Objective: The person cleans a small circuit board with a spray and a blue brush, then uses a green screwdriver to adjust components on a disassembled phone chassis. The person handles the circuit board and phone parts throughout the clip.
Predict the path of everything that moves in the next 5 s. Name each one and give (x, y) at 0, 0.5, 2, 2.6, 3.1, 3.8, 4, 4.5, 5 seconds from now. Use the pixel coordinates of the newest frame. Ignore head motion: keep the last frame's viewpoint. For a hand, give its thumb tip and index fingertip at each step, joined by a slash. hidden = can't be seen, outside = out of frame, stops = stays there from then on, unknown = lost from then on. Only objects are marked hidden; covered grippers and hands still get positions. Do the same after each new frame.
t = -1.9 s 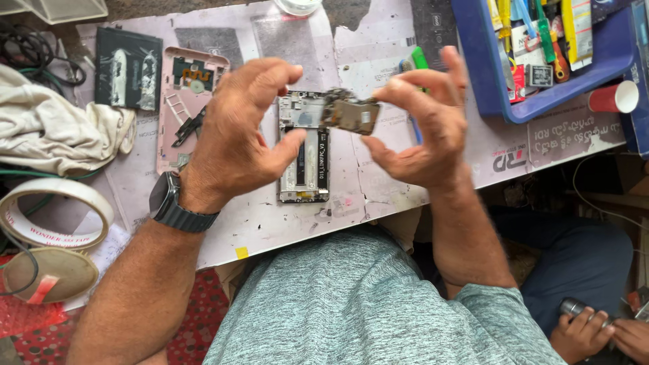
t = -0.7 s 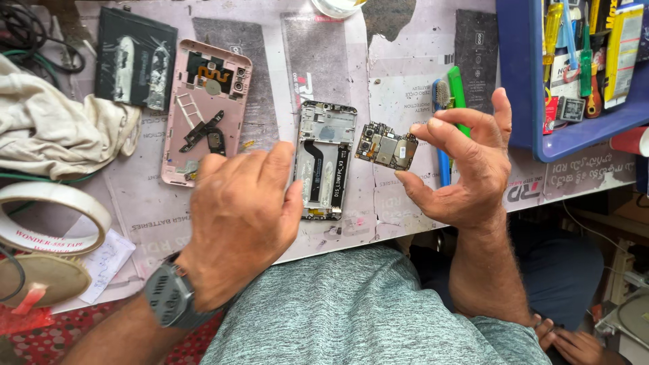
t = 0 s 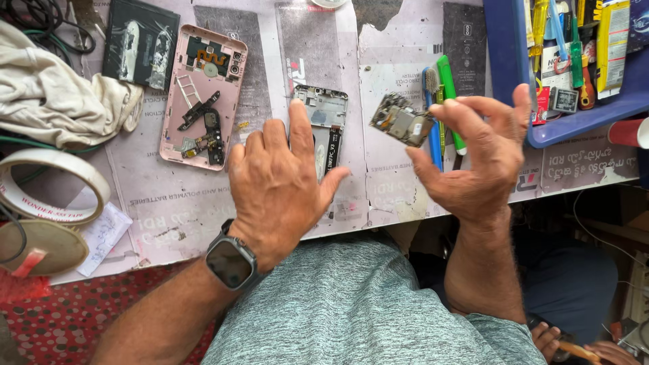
small circuit board: (402, 121) (390, 154) (363, 148) stops
disassembled phone chassis: (316, 144) (314, 144) (302, 154) stops
left hand: (345, 173)/(291, 101) (346, 164)/(288, 94) (317, 179)/(278, 111) (202, 46)/(179, 41) (100, 39)/(72, 119) (222, 99)/(203, 130) (216, 109)/(206, 131) (215, 119)/(204, 139) (250, 111)/(248, 134)
right hand: (410, 144)/(443, 106) (402, 179)/(431, 144) (477, 161)/(486, 146) (355, 164)/(367, 156) (334, 103)/(344, 101) (513, 106)/(530, 97) (519, 127)/(536, 110) (507, 147)/(520, 126) outside

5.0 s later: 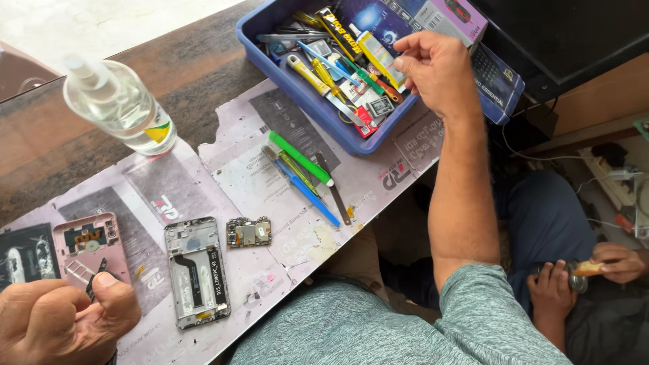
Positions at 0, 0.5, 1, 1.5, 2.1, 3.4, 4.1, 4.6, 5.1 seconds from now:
green utility knife: (301, 158) (301, 158) (301, 158) (290, 160) (264, 199) (263, 206) (268, 210) (265, 210) (246, 209)
disassembled phone chassis: (198, 273) (198, 273) (198, 273) (198, 273) (191, 286) (206, 278) (207, 280) (208, 280) (198, 285)
left hand: (98, 287)/(100, 306) (74, 283)/(71, 301) (59, 287)/(58, 308) (76, 292)/(52, 329) (147, 269)/(138, 260) (176, 250)/(166, 237) (178, 251)/(170, 243) (182, 258)/(175, 246) (173, 260)/(162, 242)
right hand: (395, 61)/(395, 48) (347, 117)/(344, 92) (374, 89)/(380, 78) (285, 180)/(278, 153) (251, 225)/(239, 208) (237, 211)/(239, 212) (240, 217)/(245, 216) (234, 218)/(241, 217) (241, 227)/(216, 214)

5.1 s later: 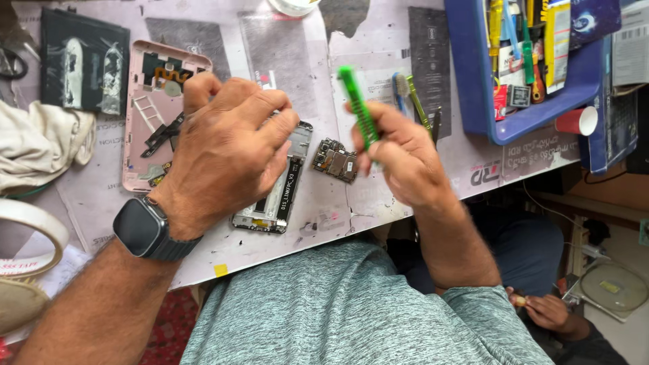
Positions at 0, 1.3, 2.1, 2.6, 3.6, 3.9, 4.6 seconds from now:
green utility knife: (363, 120) (382, 139) (399, 155) (374, 154) stops
disassembled phone chassis: (276, 174) (283, 203) (284, 183) stops
left hand: (293, 144)/(297, 117) (307, 188)/(301, 138) (303, 181)/(297, 135) (301, 177)/(298, 132) (300, 179)/(296, 141) stops
right hand: (375, 146)/(351, 113) (394, 162)/(383, 135) (394, 159)/(383, 138) (364, 157)/(367, 141) (364, 164)/(365, 147) stops

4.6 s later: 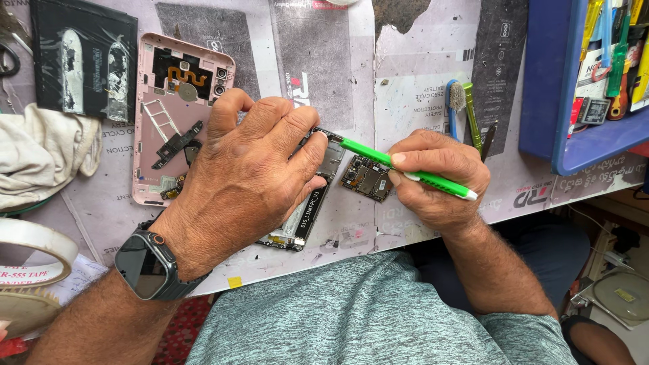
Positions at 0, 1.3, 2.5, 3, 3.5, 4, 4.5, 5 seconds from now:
green utility knife: (406, 168) (411, 165) (399, 158) (398, 158) (400, 157) (397, 161) (401, 155) (401, 156)
right hand: (391, 172)/(397, 159) (397, 167)/(403, 154) (386, 162)/(391, 147) (383, 162)/(389, 147) (384, 162)/(388, 148) (382, 165)/(387, 153) (385, 157)/(390, 147) (384, 160)/(389, 148)

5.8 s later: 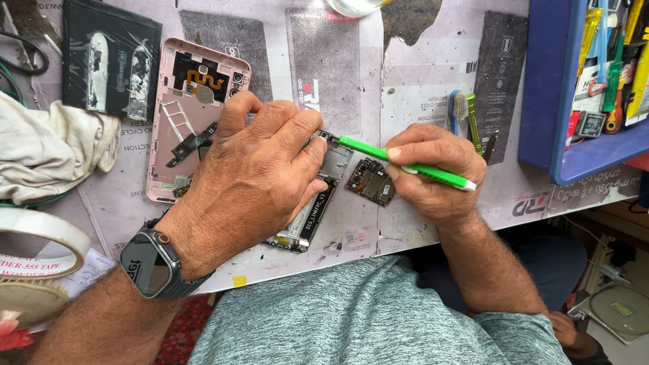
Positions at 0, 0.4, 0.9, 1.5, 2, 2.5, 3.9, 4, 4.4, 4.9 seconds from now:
green utility knife: (405, 162) (404, 161) (401, 165) (404, 161) (405, 161) (403, 163) (412, 165) (412, 167) (427, 163) (399, 114)
disassembled phone chassis: (305, 189) (305, 189) (304, 189) (304, 189) (304, 190) (304, 189) (304, 190) (304, 192) (307, 194) (273, 167)
left hand: (322, 193)/(319, 146) (321, 193)/(318, 146) (321, 194)/(319, 147) (321, 194)/(318, 147) (320, 195)/(319, 146) (321, 194)/(319, 148) (318, 195)/(318, 147) (319, 197)/(318, 149) (329, 190)/(327, 148) (299, 158)/(297, 112)
right hand: (388, 167)/(394, 155) (388, 167)/(394, 155) (387, 167)/(393, 156) (388, 165)/(394, 154) (389, 165)/(394, 152) (390, 164)/(395, 151) (401, 169)/(403, 155) (402, 170)/(404, 157) (417, 164)/(422, 149) (391, 124)/(393, 109)

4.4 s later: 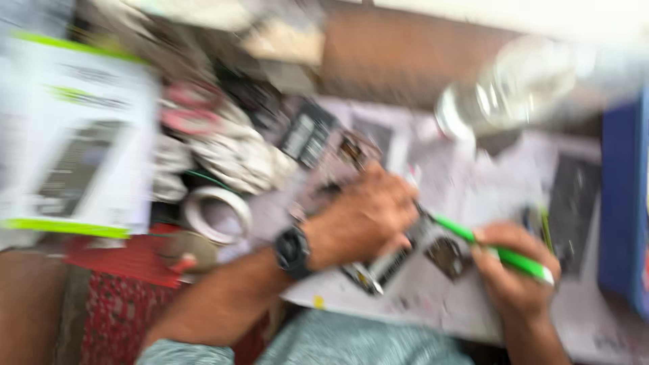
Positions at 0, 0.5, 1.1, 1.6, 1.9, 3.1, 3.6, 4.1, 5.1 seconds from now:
small circuit board: (449, 257) (449, 257) (449, 257) (449, 257) (449, 257) (449, 257) (449, 257) (449, 257) (430, 244)
green utility knife: (487, 246) (464, 205) (464, 201) (464, 195) (462, 202) (460, 200) (477, 202) (485, 202) (488, 215)
disassembled phone chassis: (387, 246) (370, 218) (375, 209) (377, 202) (378, 204) (377, 205) (378, 205) (381, 213) (373, 238)
left hand: (404, 247)/(408, 215) (388, 216)/(394, 185) (388, 209)/(399, 175) (389, 204)/(395, 169) (389, 209)/(395, 172) (388, 209)/(396, 173) (388, 208)/(395, 175) (391, 215)/(402, 180) (344, 272)/(341, 224)
right hand: (478, 247)/(482, 234) (457, 212)/(460, 200) (458, 207)/(457, 196) (456, 196)/(462, 186) (450, 200)/(457, 189) (449, 201)/(454, 188) (460, 201)/(464, 189) (475, 202)/(480, 192) (422, 246)/(442, 214)

